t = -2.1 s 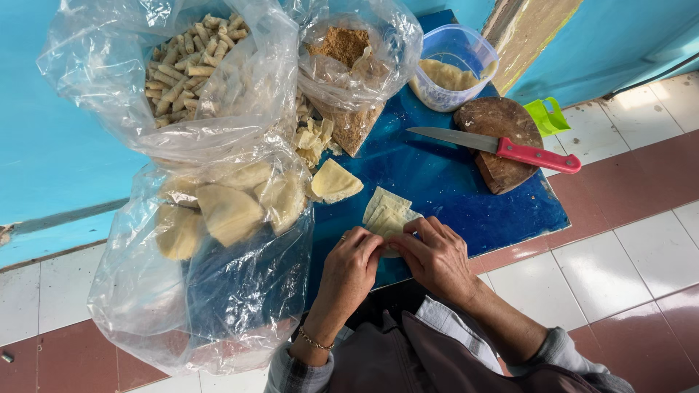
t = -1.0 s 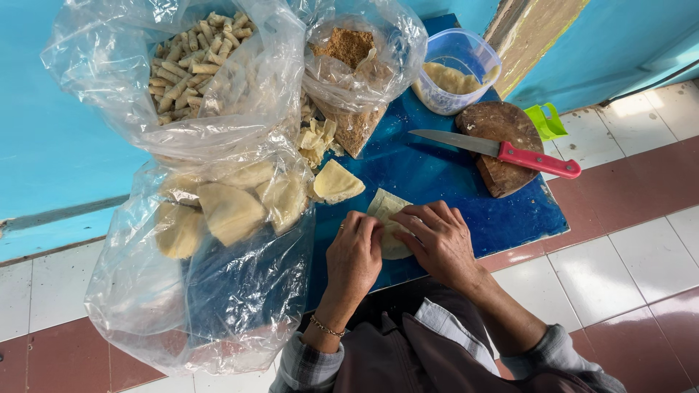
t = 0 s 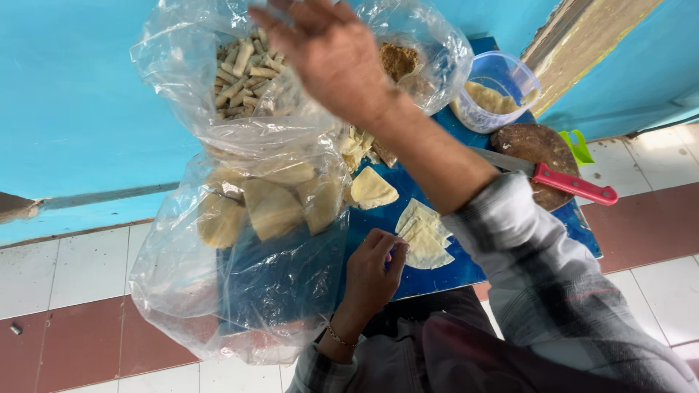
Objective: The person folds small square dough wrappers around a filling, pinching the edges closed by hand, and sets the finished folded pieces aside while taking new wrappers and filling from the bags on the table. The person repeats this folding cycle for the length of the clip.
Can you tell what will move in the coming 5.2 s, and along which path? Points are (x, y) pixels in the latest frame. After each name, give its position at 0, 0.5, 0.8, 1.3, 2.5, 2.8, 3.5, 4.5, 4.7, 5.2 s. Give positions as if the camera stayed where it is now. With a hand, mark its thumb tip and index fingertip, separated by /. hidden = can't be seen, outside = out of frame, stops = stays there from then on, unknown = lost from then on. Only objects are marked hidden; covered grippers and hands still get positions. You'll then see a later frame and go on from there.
small plastic spoon: hidden hidden hidden (402, 68) (427, 243) (426, 250) (428, 252) (434, 173) (414, 66) (398, 75)
left hand: (406, 247)/(403, 245) (404, 244)/(402, 242) (408, 246)/(405, 245) (407, 245)/(405, 245) (406, 251)/(400, 226) (411, 260)/(403, 220) (404, 262)/(399, 252) (409, 258)/(405, 257) (406, 257)/(409, 254) (393, 258)/(388, 254)
right hand: (287, 25)/(253, 10) (411, 81)/(416, 74) (408, 75)/(413, 71) (416, 64)/(418, 73) (445, 241)/(447, 235) (444, 256)/(441, 246) (443, 262)/(442, 247) (453, 179)/(451, 177) (429, 81)/(431, 66) (451, 241)/(455, 238)

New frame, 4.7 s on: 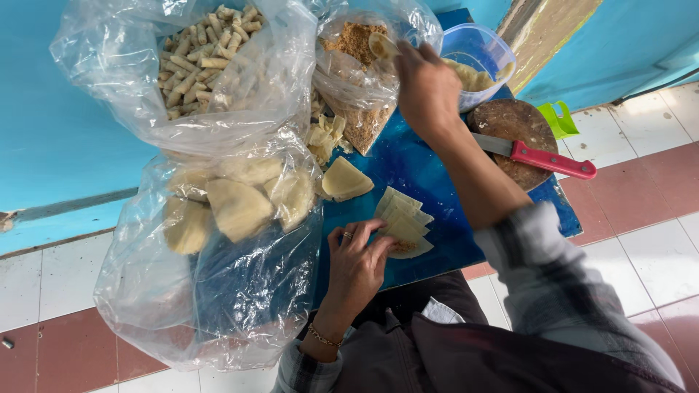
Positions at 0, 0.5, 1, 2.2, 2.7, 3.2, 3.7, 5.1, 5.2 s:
small plastic spoon: (383, 46) (366, 57) stops
thin pale dough wrapper: (406, 240) (402, 239) (398, 238) (394, 229) stops
left hand: (389, 247)/(391, 244) (375, 249)/(370, 245) (381, 248)/(377, 243) (388, 253)/(393, 245) (388, 237)/(383, 233) (389, 231)/(384, 228) (387, 229)/(385, 226) (385, 236)/(388, 232) (386, 235)/(389, 232)
right hand: (401, 61)/(402, 45) (433, 228)/(436, 224) (418, 250)/(424, 241) (404, 248)/(404, 238) (402, 248)/(398, 231) (399, 243)/(400, 236) (403, 249)/(398, 239) (406, 238)/(404, 230) (410, 237)/(406, 229)

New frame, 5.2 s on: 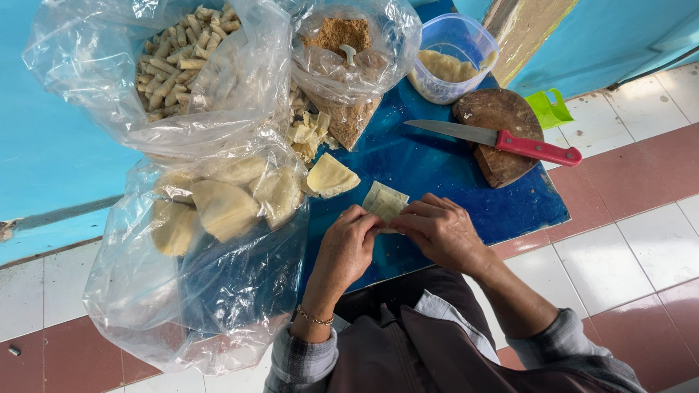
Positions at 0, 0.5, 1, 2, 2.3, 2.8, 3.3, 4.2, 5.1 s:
right hand: (401, 231)/(396, 223) (415, 232)/(408, 221) (422, 256)/(397, 236) (403, 248)/(394, 232) (397, 246)/(394, 228) (406, 255)/(389, 236) (389, 237)/(389, 223) (390, 240)/(390, 229) (392, 240)/(387, 230)

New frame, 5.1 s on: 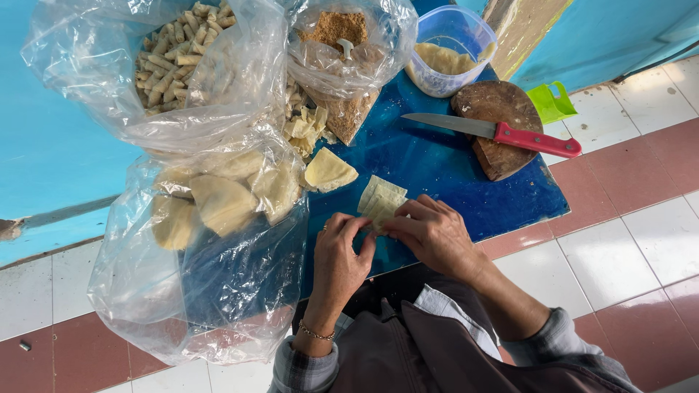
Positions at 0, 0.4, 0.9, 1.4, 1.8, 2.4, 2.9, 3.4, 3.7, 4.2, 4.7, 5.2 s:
left hand: (374, 235)/(367, 224) (380, 237)/(377, 231) (382, 225)/(375, 222) (375, 228)/(377, 226) (371, 229)/(375, 224) (379, 235)/(378, 229) (383, 238)/(376, 234) (374, 234)/(366, 232) (381, 238)/(371, 237) (384, 234)/(369, 221) (381, 232)/(371, 223) (386, 247)/(385, 228)

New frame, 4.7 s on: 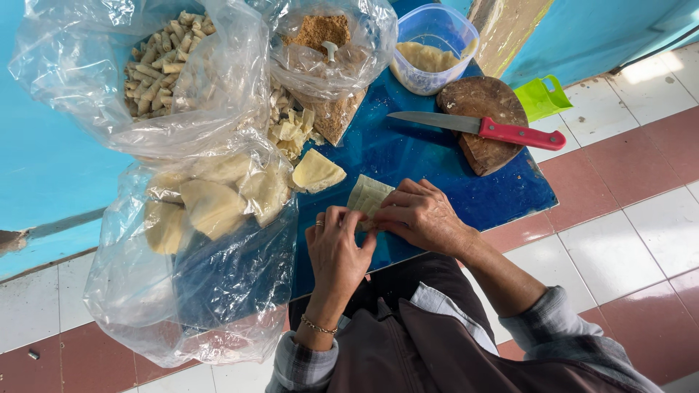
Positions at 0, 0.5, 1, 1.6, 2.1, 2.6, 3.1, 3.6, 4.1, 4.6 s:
thin pale dough wrapper: (367, 221) (369, 221) (374, 222) (368, 217) (380, 214) (382, 215) (347, 204) (379, 218) (231, 52) (343, 15)
left hand: (374, 231)/(362, 222) (379, 246)/(377, 227) (378, 249)/(377, 229) (371, 225)/(363, 219) (375, 222)/(368, 216) (377, 218)/(373, 213) (347, 204)/(343, 202) (375, 217)/(369, 210) (231, 57)/(226, 51) (347, 12)/(335, 19)
right hand: (382, 230)/(378, 219) (379, 225)/(377, 212) (379, 224)/(377, 215) (372, 218)/(371, 208) (393, 229)/(393, 215) (403, 237)/(394, 223) (403, 237)/(393, 222) (398, 217)/(384, 205) (370, 203)/(351, 190) (370, 23)/(360, 9)

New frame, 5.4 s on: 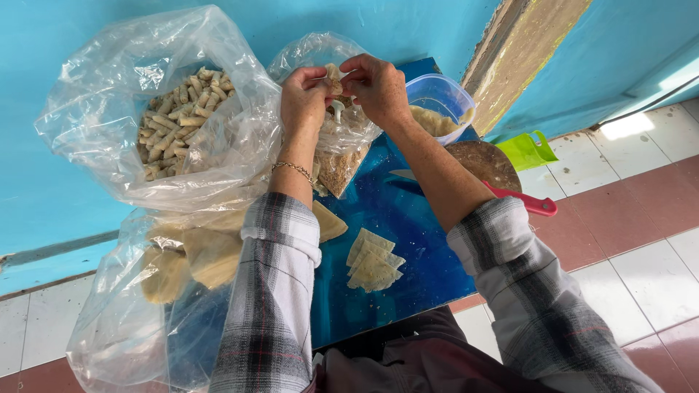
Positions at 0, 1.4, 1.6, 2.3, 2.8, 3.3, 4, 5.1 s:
left hand: (329, 76)/(328, 69) (329, 84)/(323, 72) (330, 84)/(330, 80) (330, 84)/(323, 70) (338, 89)/(330, 80) (327, 130)/(328, 124) (319, 148)/(321, 141) (333, 77)/(338, 79)
right hand: (347, 83)/(343, 68) (344, 83)/(342, 79) (338, 83)/(338, 75) (341, 84)/(340, 82) (348, 77)/(346, 76) (358, 71)/(358, 71) (348, 82)/(354, 74) (365, 61)/(366, 64)

